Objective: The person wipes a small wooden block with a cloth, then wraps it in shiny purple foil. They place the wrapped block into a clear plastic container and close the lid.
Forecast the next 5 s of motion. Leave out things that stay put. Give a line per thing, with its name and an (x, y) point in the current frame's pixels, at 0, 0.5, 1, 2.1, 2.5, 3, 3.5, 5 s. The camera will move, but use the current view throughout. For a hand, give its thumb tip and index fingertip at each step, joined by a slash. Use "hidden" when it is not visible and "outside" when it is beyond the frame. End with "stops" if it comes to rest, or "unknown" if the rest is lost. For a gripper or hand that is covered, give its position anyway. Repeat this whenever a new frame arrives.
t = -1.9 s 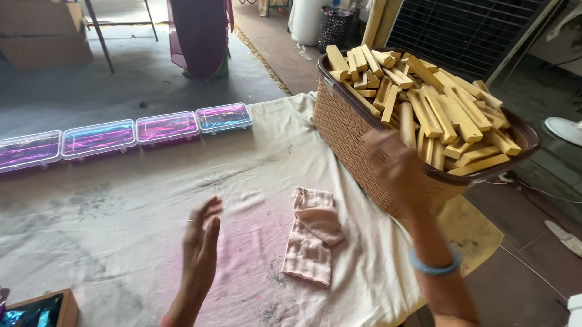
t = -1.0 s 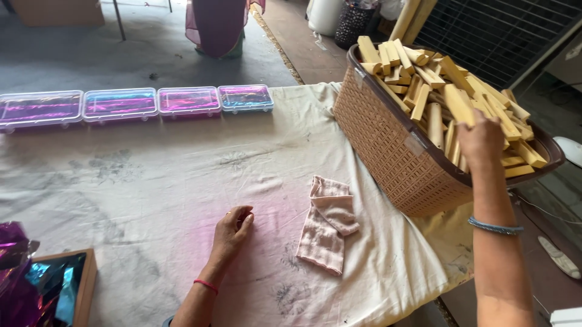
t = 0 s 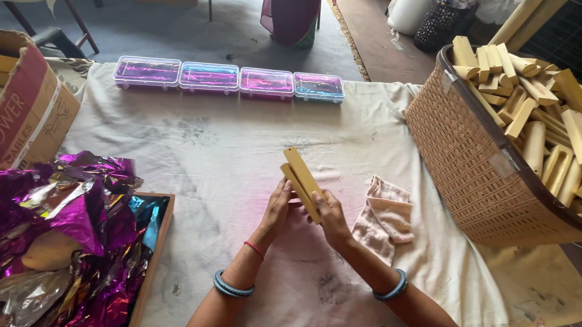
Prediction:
pale pink cloth: (384, 218) (384, 218) (377, 226) (294, 223) (297, 221) (287, 209) (294, 200) (297, 225)
slotted wooden block: (299, 193) (284, 194) (286, 194) (284, 194) (288, 195) (281, 190) hidden (294, 194)
slotted wooden block: (305, 178) (335, 178) (342, 183) stops
left hand: (290, 183)/(296, 175) (275, 178)/(288, 183) (277, 177)/(289, 183) (279, 174)/(290, 169) (286, 175)/(296, 168) (271, 177)/(284, 172) (284, 187)/(299, 187) (286, 180)/(301, 180)
right hand: (318, 193)/(309, 197) (344, 195)/(350, 188) (362, 237)/(376, 202) (291, 206)/(289, 189) (296, 200)/(298, 177) (289, 210)/(284, 196) (299, 200)/(292, 184) (306, 194)/(307, 176)

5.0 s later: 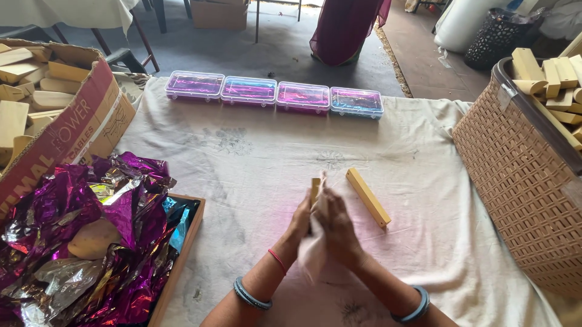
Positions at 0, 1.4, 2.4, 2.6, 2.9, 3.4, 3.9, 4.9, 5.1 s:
pale pink cloth: (315, 234) (297, 215) (291, 234) (287, 239) (308, 207) (332, 197) (279, 234) (320, 202) (324, 206)
slotted wooden block: (315, 204) (294, 197) (299, 196) (294, 197) (308, 223) (322, 243) (287, 192) (309, 239) (309, 239)
left hand: (308, 190)/(323, 191) (290, 178)/(311, 181) (288, 174)/(301, 184) (283, 174)/(297, 183) (297, 182)/(318, 193) (331, 208)/(339, 210) (279, 174)/(290, 164) (312, 195)/(327, 198) (312, 196)/(315, 179)
right hand: (326, 204)/(328, 186) (298, 231)/(301, 199) (299, 229)/(295, 210) (293, 242)/(286, 224) (315, 209)/(318, 191) (335, 190)/(332, 183) (293, 229)/(291, 214) (328, 200)/(327, 185) (317, 209)/(323, 191)

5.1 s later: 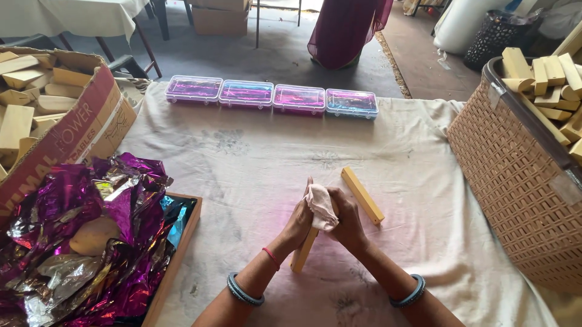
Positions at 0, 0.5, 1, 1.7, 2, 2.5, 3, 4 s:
pale pink cloth: (321, 207) (339, 191) (304, 207) (327, 199) (316, 204) (299, 211) (321, 195) (325, 213)
slotted wooden block: (307, 240) (329, 221) (303, 182) (320, 212) (315, 202) (305, 188) (321, 233) (318, 239)
left hand: (308, 197)/(312, 180) (334, 208)/(338, 208) (293, 181)/(315, 186) (319, 203)/(328, 207) (311, 200)/(323, 206) (297, 192)/(303, 185) (321, 214)/(331, 216) (316, 208)/(333, 215)
right hand: (314, 210)/(320, 192) (338, 191)/(342, 179) (311, 208)/(315, 200) (328, 201)/(332, 188) (320, 209)/(320, 195) (309, 220)/(305, 212) (332, 202)/(331, 190) (328, 209)/(326, 198)

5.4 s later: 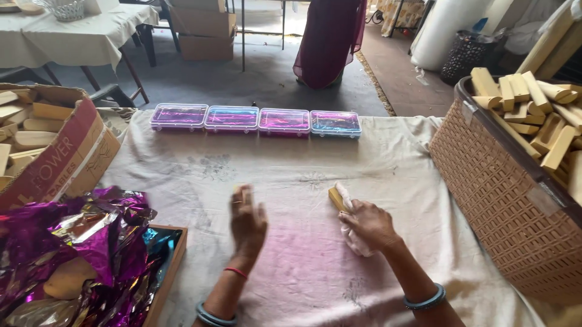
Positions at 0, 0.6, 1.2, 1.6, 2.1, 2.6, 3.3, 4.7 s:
pale pink cloth: (353, 227) (320, 231) (307, 243) (308, 249) (287, 245) (333, 237) (318, 268) (303, 213)
slotted wooden block: (346, 210) (289, 235) (284, 238) (282, 239) (277, 225) (306, 252) (268, 227) (284, 237)
left hand: (261, 205)/(249, 186) (288, 208)/(306, 213) (292, 207)/(305, 208) (293, 207)/(306, 204) (270, 202)/(289, 203) (328, 236)/(331, 223) (268, 204)/(281, 199) (289, 207)/(307, 209)
right hand: (347, 211)/(355, 213) (330, 215)/(325, 207) (310, 236)/(303, 221) (305, 238)/(306, 210) (300, 249)/(291, 237) (333, 209)/(331, 203) (293, 254)/(294, 226) (305, 235)/(306, 210)

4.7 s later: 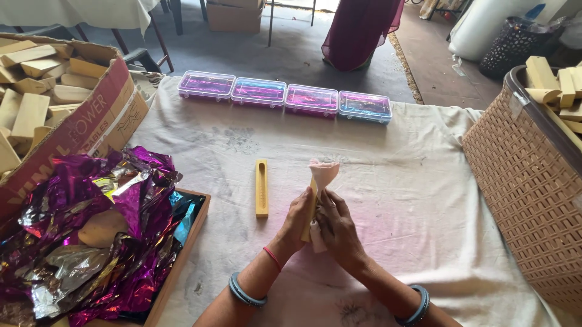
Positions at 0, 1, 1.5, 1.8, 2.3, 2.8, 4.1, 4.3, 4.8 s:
pale pink cloth: (321, 195) (312, 206) (294, 235) (333, 193) (348, 194) (296, 243) (328, 196) (320, 210) (332, 200)
slotted wooden block: (310, 211) (314, 211) (294, 192) (318, 216) (320, 221) (296, 199) (313, 211) (310, 211) (312, 217)
left hand: (308, 188)/(325, 191) (308, 196)/(326, 196) (286, 178)/(301, 188) (317, 195)/(327, 197) (322, 199)/(333, 215) (283, 181)/(302, 192) (311, 190)/(323, 197) (309, 190)/(319, 198) (317, 196)/(326, 207)
right hand: (321, 216)/(324, 193) (316, 217)/(324, 198) (312, 237)/(298, 221) (336, 203)/(331, 188) (344, 199)/(341, 185) (312, 245)/(301, 236) (329, 208)/(328, 186) (323, 218)/(319, 206) (335, 208)/(328, 194)

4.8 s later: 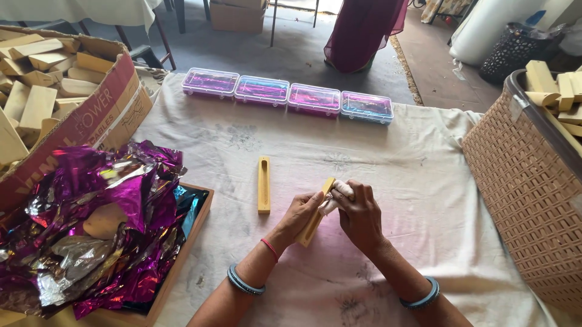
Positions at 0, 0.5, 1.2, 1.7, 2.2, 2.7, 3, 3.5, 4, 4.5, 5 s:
pale pink cloth: (336, 195) (322, 207) (312, 220) (366, 177) (327, 214) (353, 188) (361, 194) (352, 200) (308, 224) (313, 241) (333, 207)
slotted wooden block: (316, 213) (310, 197) (310, 191) (341, 201) (315, 182) (332, 205) (336, 212) (331, 211) (308, 190) (307, 191) (314, 189)
left hand: (321, 192)/(330, 202) (311, 180)/(319, 187) (300, 182)/(312, 184) (337, 200)/(342, 208) (312, 185)/(324, 196) (328, 196)/(337, 207) (345, 213)/(342, 217) (335, 200)/(340, 199) (304, 184)/(311, 179) (299, 183)/(315, 189) (304, 184)/(317, 192)
right hand: (340, 204)/(332, 189) (320, 225)/(311, 202) (310, 236)/(305, 216) (359, 185)/(363, 176) (328, 215)/(327, 196) (353, 191)/(354, 180) (361, 182)/(357, 177) (344, 199)/(344, 184) (314, 240)/(298, 224) (314, 242)/(309, 236) (324, 217)/(319, 205)

